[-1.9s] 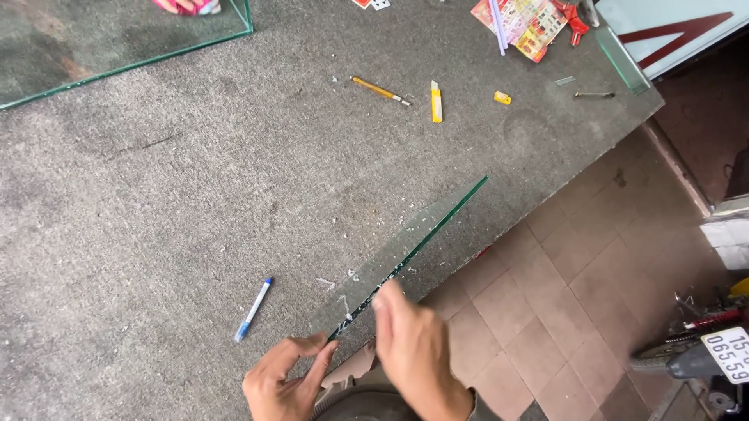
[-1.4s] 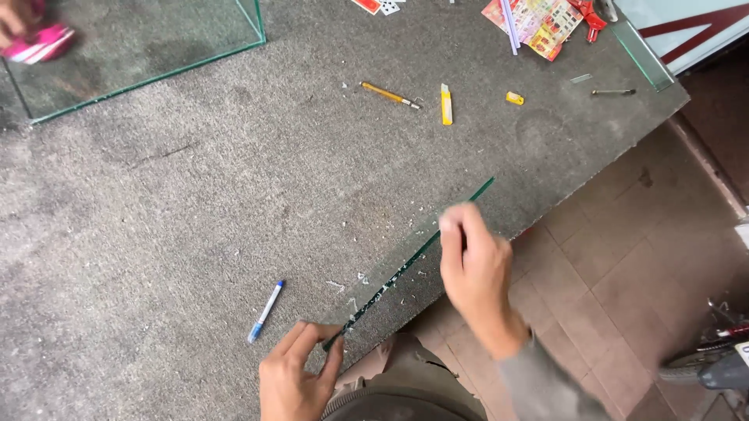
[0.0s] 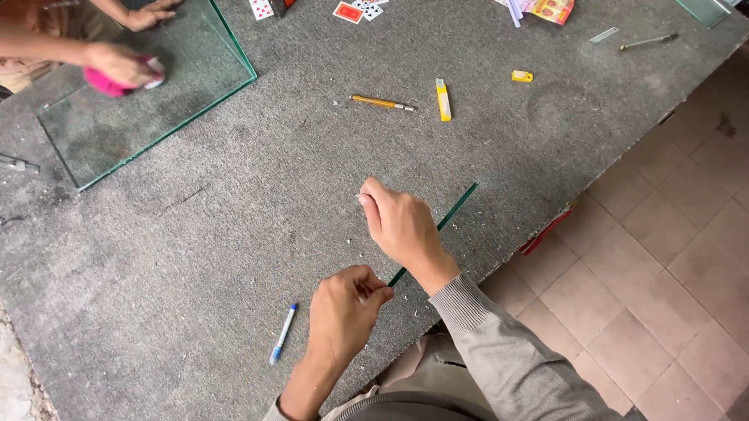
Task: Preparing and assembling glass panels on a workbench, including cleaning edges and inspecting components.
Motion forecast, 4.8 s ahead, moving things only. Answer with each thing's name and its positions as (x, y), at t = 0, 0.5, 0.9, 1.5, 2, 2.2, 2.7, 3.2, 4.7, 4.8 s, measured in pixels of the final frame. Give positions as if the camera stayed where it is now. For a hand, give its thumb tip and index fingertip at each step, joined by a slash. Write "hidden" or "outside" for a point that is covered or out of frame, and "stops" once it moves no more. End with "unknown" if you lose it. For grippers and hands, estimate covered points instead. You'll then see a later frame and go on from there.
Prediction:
small razor blade: (359, 196) (361, 200) (351, 255) (335, 341) (343, 340) (344, 341) (330, 352) (315, 369) (341, 331) (373, 286)
green-edged glass panel: (415, 253) (395, 284) (367, 292) (359, 289) (379, 280) (379, 281) (378, 283) stops
left hand: (392, 291)/(384, 297) (290, 346)/(293, 340) (314, 378)/(308, 371) (301, 383)/(299, 374) (310, 371)/(311, 360) (301, 367)/(308, 354) (319, 376)/(322, 343) (319, 374)/(319, 340) stops
right hand: (363, 196)/(366, 203) (364, 199)/(367, 207) (338, 261)/(337, 272) (338, 344)/(346, 351) (347, 344)/(356, 351) (349, 344)/(358, 351) (331, 359)/(341, 367) (321, 367)/(330, 375) (354, 322)/(356, 330) (374, 291)/(379, 303)

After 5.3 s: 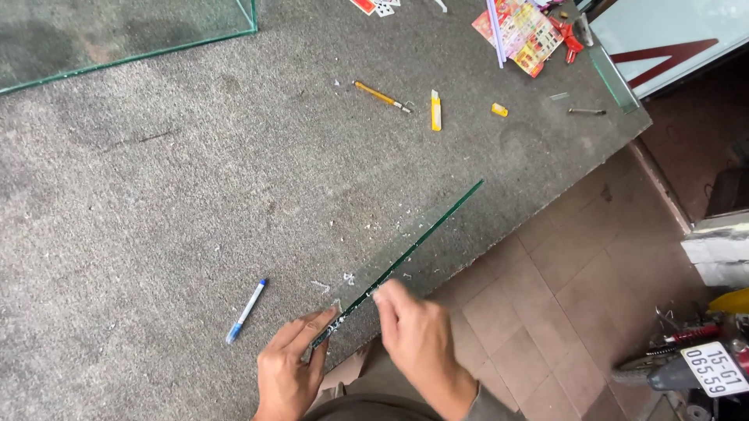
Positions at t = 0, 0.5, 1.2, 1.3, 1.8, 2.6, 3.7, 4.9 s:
small razor blade: (376, 294) (407, 249) (393, 259) (390, 266) (404, 255) (355, 302) (342, 319) (337, 323)
left hand: (319, 341)/(332, 309) (323, 323)/(326, 300) (326, 325)/(330, 303) (326, 326)/(329, 304) (326, 325)/(327, 303) (325, 328)/(331, 307) (321, 337)/(331, 309) (317, 333)/(327, 306)
right hand: (392, 283)/(389, 289) (414, 254)/(404, 262) (398, 263)/(399, 280) (400, 261)/(400, 277) (409, 257)/(409, 273) (366, 301)/(372, 319) (339, 331)/(340, 344) (344, 330)/(349, 346)

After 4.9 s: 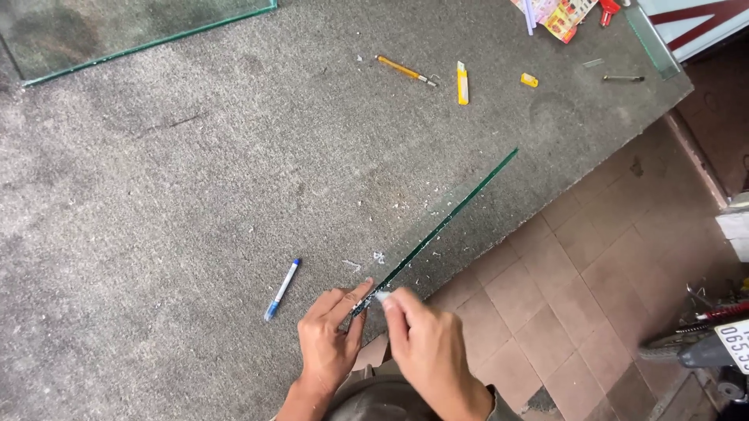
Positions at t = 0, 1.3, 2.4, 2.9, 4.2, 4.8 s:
small razor blade: (382, 296) (391, 290) (424, 249) hidden (401, 163) (397, 165)
green-edged glass panel: (427, 230) (428, 231) (428, 223) (450, 220) (457, 223) (458, 223)
left hand: (359, 306)/(368, 280) (357, 309)/(367, 283) (369, 298)/(370, 276) (397, 284)/(396, 291) (288, 293)/(281, 302) (396, 299)/(393, 300)
right hand: (389, 302)/(394, 318) (390, 300)/(387, 308) (432, 253)/(419, 279) (424, 142)/(418, 168) (410, 162)/(406, 181) (408, 165)/(403, 183)

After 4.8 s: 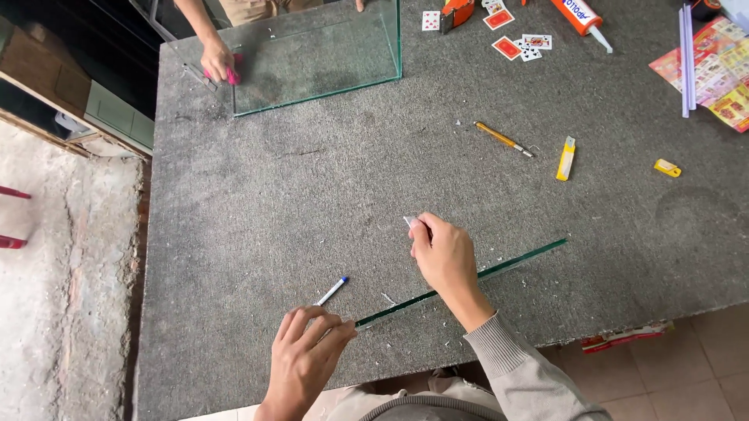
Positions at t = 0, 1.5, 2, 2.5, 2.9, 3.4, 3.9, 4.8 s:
small razor blade: (408, 220) (404, 218) (401, 234) (365, 334) (365, 332) (353, 333) (347, 338) (354, 328)
green-edged glass panel: (451, 289) (445, 284) (432, 293) (425, 292) (421, 293) stops
left hand: (356, 329)/(351, 328) (250, 330)/(250, 342) (341, 338)/(337, 331) (334, 343)/(330, 338) stops
right hand: (416, 222)/(411, 236) (411, 221)/(408, 232) (405, 243)/(398, 240) (367, 339)/(371, 347) (365, 335)/(370, 342) (352, 336)/(355, 343) stops

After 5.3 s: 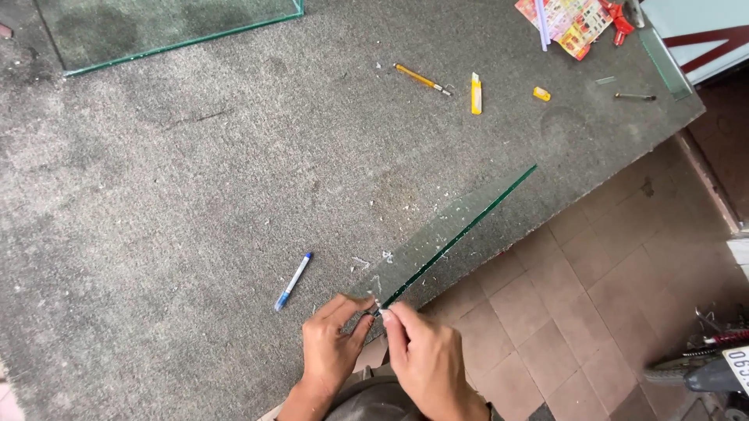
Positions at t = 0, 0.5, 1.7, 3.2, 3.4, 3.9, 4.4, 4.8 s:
small razor blade: (384, 311) (393, 305) (408, 297) (404, 295) (409, 292) (405, 287) (404, 281) (389, 296)
left hand: (372, 316)/(373, 304) (375, 317)/(373, 303) (372, 314)/(377, 299) (409, 312)/(382, 274) (423, 304)/(399, 269) (377, 276)/(389, 290) (367, 310)/(364, 301) (373, 314)/(368, 307)
right hand: (393, 308)/(390, 316) (391, 312)/(390, 322) (414, 300)/(405, 304) (408, 297)/(388, 259) (423, 286)/(405, 239) (414, 291)/(398, 246) (415, 286)/(391, 253) (401, 301)/(398, 300)

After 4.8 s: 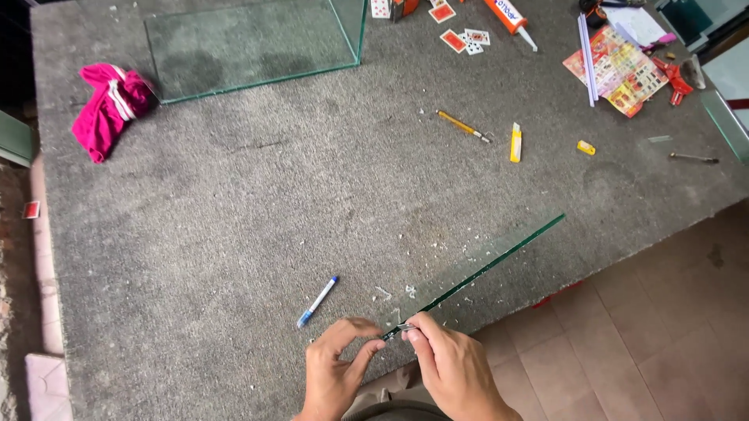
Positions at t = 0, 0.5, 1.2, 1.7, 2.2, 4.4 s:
small razor blade: (404, 327) (397, 334) (395, 335) (391, 338) (388, 339) (375, 251)
green-edged glass panel: (468, 275) (464, 274) (460, 274) (461, 271) (461, 273) (373, 321)
left hand: (386, 343)/(382, 335) (385, 342)/(382, 339) (385, 342)/(384, 340) (383, 342)/(382, 340) (384, 343)/(381, 337) (247, 392)/(238, 373)
right hand: (414, 334)/(413, 333) (403, 340)/(409, 348) (401, 344)/(402, 355) (398, 346)/(399, 355) (397, 347)/(399, 357) (386, 257)/(381, 258)

